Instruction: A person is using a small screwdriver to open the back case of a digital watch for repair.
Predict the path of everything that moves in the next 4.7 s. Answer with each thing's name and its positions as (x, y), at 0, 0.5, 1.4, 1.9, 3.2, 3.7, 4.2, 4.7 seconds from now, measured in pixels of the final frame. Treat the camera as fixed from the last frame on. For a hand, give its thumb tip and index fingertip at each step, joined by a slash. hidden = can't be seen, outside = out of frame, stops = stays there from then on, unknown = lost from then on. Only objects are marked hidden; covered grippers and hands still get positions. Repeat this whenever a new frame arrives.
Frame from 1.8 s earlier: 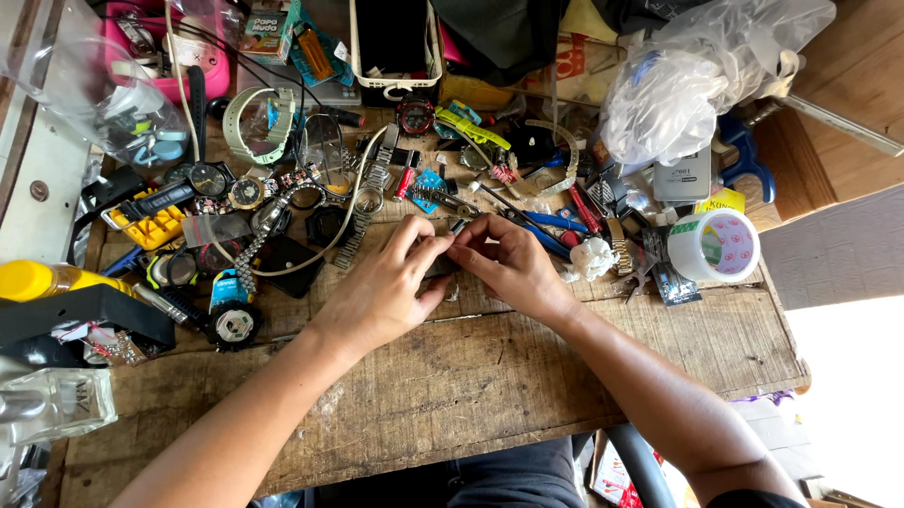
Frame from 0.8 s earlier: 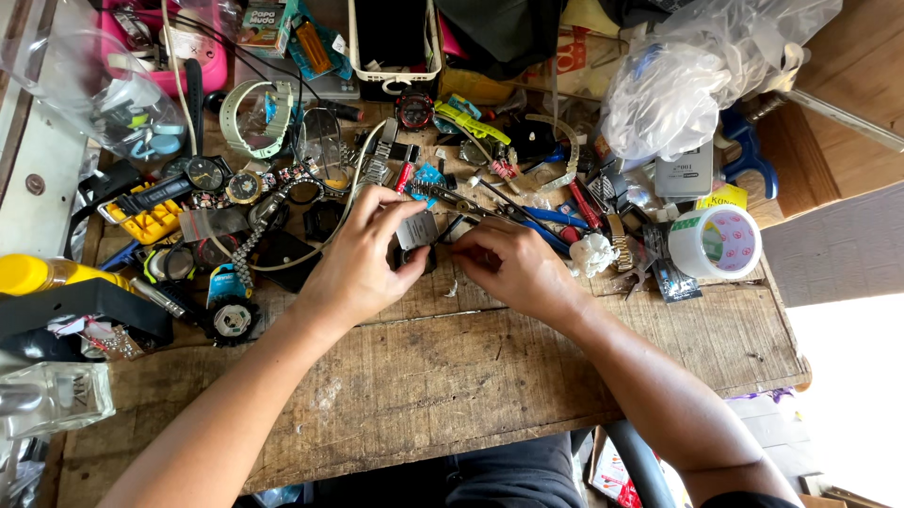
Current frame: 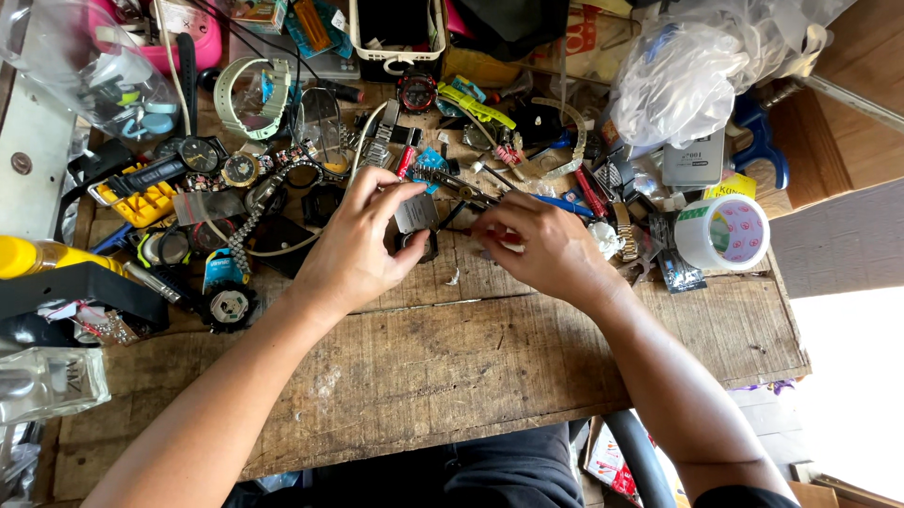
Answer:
grey metal watch back cover: (414, 213) (415, 213) (426, 222) (448, 223) (444, 234) stops
left hand: (423, 241)/(422, 194) (421, 240)/(421, 195) (427, 249)/(434, 186) (442, 255)/(440, 178) (438, 251)/(454, 225) (440, 251)/(453, 228) (437, 250)/(453, 225) (453, 254)/(459, 227)
right hand: (477, 242)/(481, 233) (475, 232)/(474, 223) (469, 222)/(467, 207) (472, 222)/(470, 214) (460, 234)/(462, 234) stops

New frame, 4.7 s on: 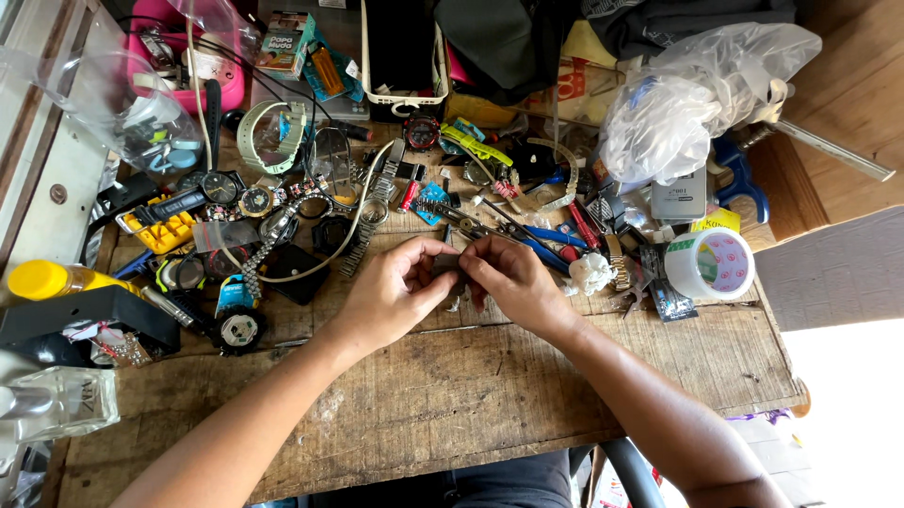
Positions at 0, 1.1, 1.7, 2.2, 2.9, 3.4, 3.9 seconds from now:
left hand: (454, 281)/(459, 256) (443, 275)/(447, 259) (433, 263)/(439, 244) (449, 285)/(453, 257) (447, 274)/(447, 256) stops
right hand: (465, 262)/(464, 263) (457, 250)/(455, 251) (469, 265)/(465, 258) (459, 264)/(452, 246) (460, 266)/(459, 257) stops

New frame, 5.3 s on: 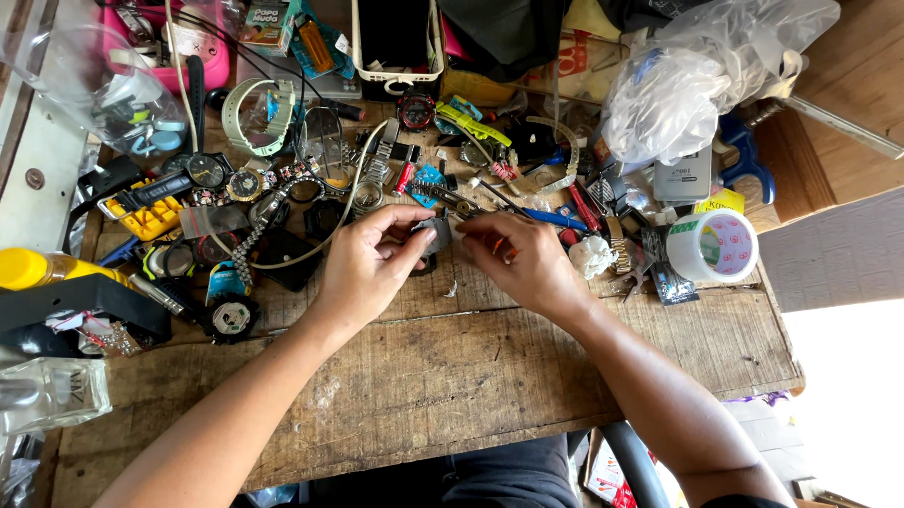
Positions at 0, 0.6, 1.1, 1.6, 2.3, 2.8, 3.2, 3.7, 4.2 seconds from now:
black digital watch case: (421, 262) (421, 262) (415, 257) (428, 246) (464, 254) stops
grey metal watch back cover: (434, 234) (456, 220) (476, 220) (467, 231) (471, 224) stops
white and silver watch module: hidden hidden (414, 257) (427, 246) (464, 256) stops
left hand: (430, 238)/(434, 219) (428, 228)/(433, 214) (415, 285)/(405, 238) (421, 274)/(428, 220) (445, 287)/(449, 225) (447, 290)/(443, 230) stops
right hand: (468, 243)/(461, 230) (474, 232)/(481, 222) (494, 232)/(494, 223) (488, 228)/(476, 221) (466, 294)/(488, 234) (477, 295)/(490, 241) stops

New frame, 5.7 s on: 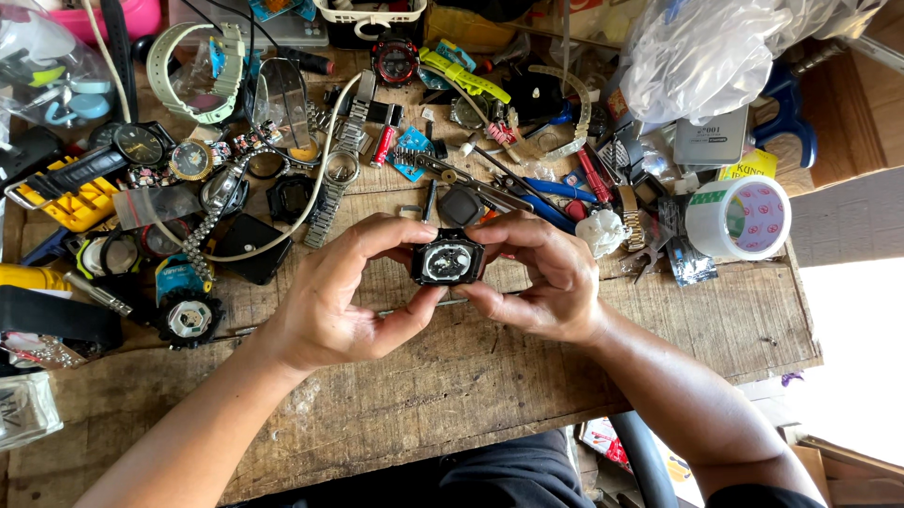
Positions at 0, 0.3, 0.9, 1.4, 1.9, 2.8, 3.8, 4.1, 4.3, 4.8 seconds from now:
black digital watch case: (448, 261) (449, 264) (447, 266) (446, 267) (445, 265) (425, 240) (425, 247) (425, 247) (425, 245) (423, 217)
white and silver watch module: (448, 261) (449, 264) (447, 266) (446, 267) (445, 265) (428, 242) (428, 249) (429, 249) (429, 247) (423, 218)
left hand: (436, 290)/(430, 229) (433, 292)/(426, 234) (436, 293)/(428, 238) (436, 293)/(425, 238) (433, 290)/(422, 236) (421, 242)/(425, 205) (423, 250)/(424, 219) (425, 249)/(423, 217) (422, 247)/(420, 217) (416, 236)/(417, 193)
right hand: (466, 291)/(480, 234) (463, 297)/(478, 237) (468, 295)/(480, 239) (465, 297)/(479, 238) (468, 292)/(476, 238) (442, 268)/(451, 213) (444, 273)/(452, 225) (445, 274)/(453, 222) (445, 273)/(453, 221) (454, 231)/(460, 206)

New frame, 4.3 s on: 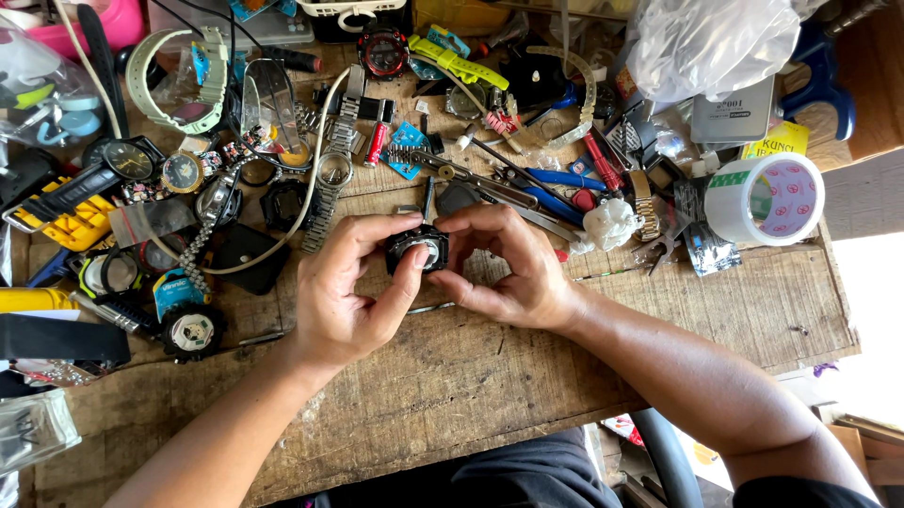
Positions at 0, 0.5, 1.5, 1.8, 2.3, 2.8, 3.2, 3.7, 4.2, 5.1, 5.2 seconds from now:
black digital watch case: (417, 251) (413, 221) (438, 236) (441, 230) (400, 208) (383, 202) (384, 200) (391, 209) (403, 223) (446, 298) (447, 303)
small orange and yellow screwdriver: (493, 213) (493, 213) (493, 213) (493, 213) (493, 213) (505, 216) (534, 211) (502, 181) (506, 164) (515, 268) (518, 274)
white and silver watch module: (421, 253) (413, 222) (440, 238) (437, 231) (400, 208) (383, 202) (384, 200) (391, 209) (403, 223) (446, 298) (447, 303)
left hand: (414, 254)/(410, 223) (409, 241)/(406, 196) (445, 267)/(437, 215) (437, 258)/(434, 210) (399, 225)/(397, 186) (385, 214)/(380, 173) (387, 218)/(379, 176) (396, 228)/(388, 182) (406, 245)/(401, 190) (440, 325)/(417, 259) (441, 333)/(414, 270)
right hand: (440, 278)/(446, 223) (447, 234)/(452, 208) (451, 222)/(461, 217) (455, 221)/(465, 217) (502, 193)/(506, 179) (490, 223)/(506, 213) (511, 227)/(529, 205) (502, 199)/(481, 176) (520, 190)/(511, 166) (458, 328)/(472, 258) (455, 333)/(469, 263)

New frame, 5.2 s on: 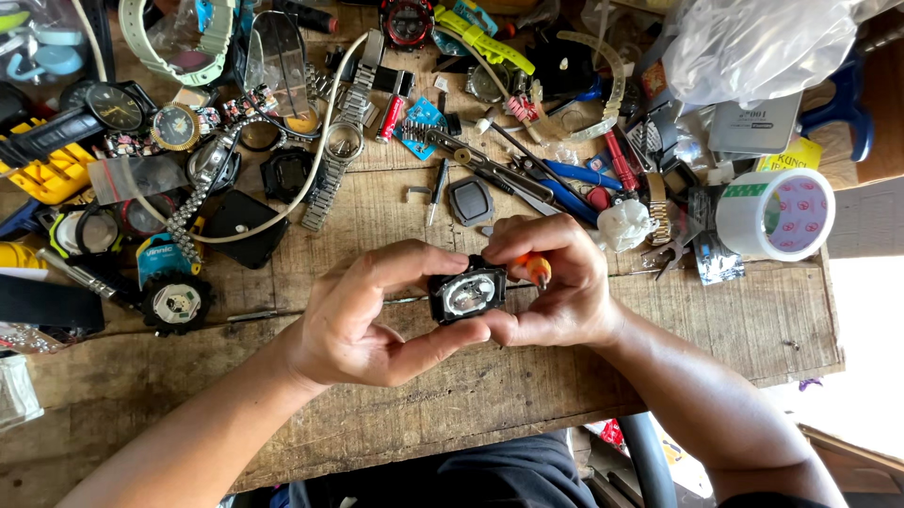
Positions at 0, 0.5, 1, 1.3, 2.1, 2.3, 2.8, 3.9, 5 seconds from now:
black digital watch case: (468, 294) (469, 304) (468, 303) (464, 290) (442, 213) (444, 213) (443, 212) (445, 211) (468, 196)
small orange and yellow screwdriver: (535, 268) (546, 284) (537, 287) (535, 276) (520, 198) (518, 199) (512, 198) (499, 211) (520, 199)
white and silver watch module: (468, 294) (470, 304) (468, 304) (464, 291) (434, 213) (436, 213) (436, 213) (442, 211) (395, 210)
left hand: (460, 324)/(442, 256) (482, 350)/(450, 275) (479, 343)/(448, 273) (476, 329)/(435, 257) (445, 258)/(422, 180) (445, 259)/(427, 181) (440, 248)/(440, 177) (433, 231)/(446, 181) (395, 212)/(398, 194)
right hand: (469, 325)/(491, 253) (492, 338)/(506, 267) (488, 335)/(509, 251) (482, 320)/(507, 241) (521, 203)/(514, 183) (520, 198)/(512, 179) (516, 206)/(508, 186) (453, 230)/(500, 230) (487, 202)/(518, 224)

